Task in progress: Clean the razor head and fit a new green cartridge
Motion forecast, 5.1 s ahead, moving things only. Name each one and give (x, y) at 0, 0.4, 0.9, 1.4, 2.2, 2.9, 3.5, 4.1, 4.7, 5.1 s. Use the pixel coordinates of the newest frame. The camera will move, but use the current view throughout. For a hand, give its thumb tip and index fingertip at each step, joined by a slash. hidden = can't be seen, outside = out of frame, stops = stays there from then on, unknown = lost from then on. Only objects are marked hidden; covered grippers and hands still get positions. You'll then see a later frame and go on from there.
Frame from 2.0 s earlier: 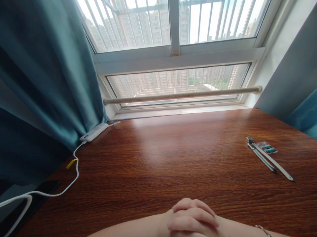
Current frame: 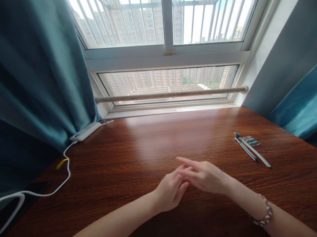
silver and black razor handle: (246, 149) (245, 148) (229, 141) (206, 144) (174, 153) (179, 150) (177, 151) stops
white toothbrush: (254, 151) hidden hidden hidden (178, 155) (183, 153) (199, 142) (198, 144) stops
clear case of green cartridges: (251, 141) (251, 141) (251, 141) (251, 141) (251, 141) (251, 141) (251, 141) (251, 141) (186, 148) (185, 149)
green razor cartridge: hidden hidden (226, 136) (204, 140) (169, 147) (172, 141) (170, 141) stops
left hand: (187, 190)/(193, 172) (187, 191)/(197, 186) (188, 193)/(196, 189) (191, 191)/(197, 190) (180, 175)/(182, 163) (184, 167)/(188, 158) (181, 166)/(184, 159) (181, 165)/(183, 160) (181, 166)/(181, 161) (180, 164)/(182, 157)

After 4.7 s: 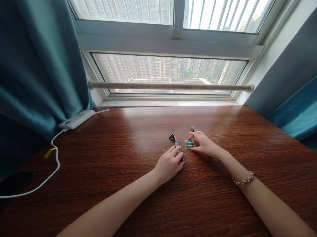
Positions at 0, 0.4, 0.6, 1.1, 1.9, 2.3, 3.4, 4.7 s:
silver and black razor handle: (177, 147) (178, 146) (186, 147) (189, 152) (174, 149) (180, 155) (175, 156) (181, 159)
green razor cartridge: (171, 136) (172, 136) (184, 132) (187, 133) (180, 134) (189, 143) (184, 141) (193, 149)
left hand: (183, 163)/(184, 157) (183, 160)/(185, 153) (187, 168)/(194, 159) (187, 173)/(178, 151) (180, 149)/(177, 152) (179, 149)/(184, 163) (177, 146)/(176, 162) (183, 152)/(178, 168)
right hand: (192, 149)/(188, 134) (190, 149)/(188, 149) (189, 151)/(184, 154) (191, 153)/(187, 156) (186, 160)/(190, 172) (188, 157)/(181, 151) (195, 151)/(193, 152) (196, 155)/(194, 136)

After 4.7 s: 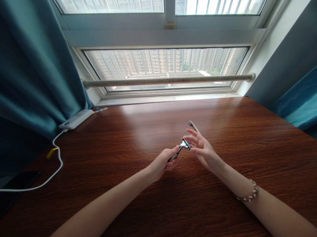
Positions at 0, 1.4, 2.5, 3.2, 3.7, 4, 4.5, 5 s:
silver and black razor handle: (176, 154) (177, 153) (167, 147) (164, 147) (169, 148) (168, 141) (163, 137) (164, 135)
white toothbrush: (197, 130) (197, 130) (197, 130) (197, 130) (200, 135) (204, 129) (183, 131) (183, 132)
green razor cartridge: (186, 144) (188, 140) (180, 148) (181, 155) stops
left hand: (178, 147)/(173, 163) (179, 147)/(173, 161) (177, 147)/(176, 151) (166, 137)/(172, 145) (171, 141)/(174, 146) (173, 142)/(174, 144) (168, 138)/(171, 139) (167, 137)/(170, 139)
right hand: (190, 149)/(189, 130) (192, 145)/(189, 130) (182, 156)/(185, 134) (184, 159)/(182, 138) (204, 139)/(205, 137) (207, 135)/(206, 134) (198, 138)/(195, 137) (198, 138)/(196, 139)

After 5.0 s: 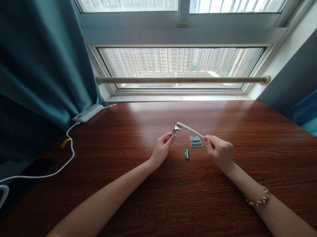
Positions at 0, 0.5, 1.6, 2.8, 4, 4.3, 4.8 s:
silver and black razor handle: (171, 134) (171, 141) (171, 141) (171, 141) (170, 140) (171, 132) (171, 131)
left hand: (175, 137)/(177, 138) (172, 134)/(179, 140) (172, 135)/(172, 143) (172, 135)/(172, 144) (171, 134)/(174, 142) stops
right hand: (206, 140)/(204, 141) (206, 140)/(204, 140) (204, 142)/(204, 142) (202, 140)/(204, 148) (203, 141)/(204, 148) (206, 141)/(206, 149) (207, 141)/(209, 149)

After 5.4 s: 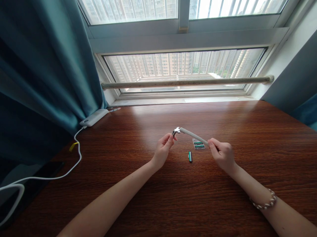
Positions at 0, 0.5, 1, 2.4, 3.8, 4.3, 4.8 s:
silver and black razor handle: (174, 134) (175, 137) (172, 140) (171, 139) (175, 138) (169, 141) (171, 143)
white toothbrush: (198, 138) (198, 138) (198, 139) (196, 140) (205, 131) (201, 136) (199, 138)
left hand: (173, 136)/(177, 142) (173, 137)/(178, 143) (175, 139)/(178, 142) (176, 139)/(177, 139) (175, 138)/(179, 141) (168, 133)/(169, 146) (170, 136)/(171, 150)
right hand: (209, 143)/(213, 151) (210, 142)/(213, 150) (211, 141)/(216, 149) (209, 143)/(211, 148) (215, 137)/(216, 143) (212, 140)/(213, 148) (210, 142)/(208, 150)

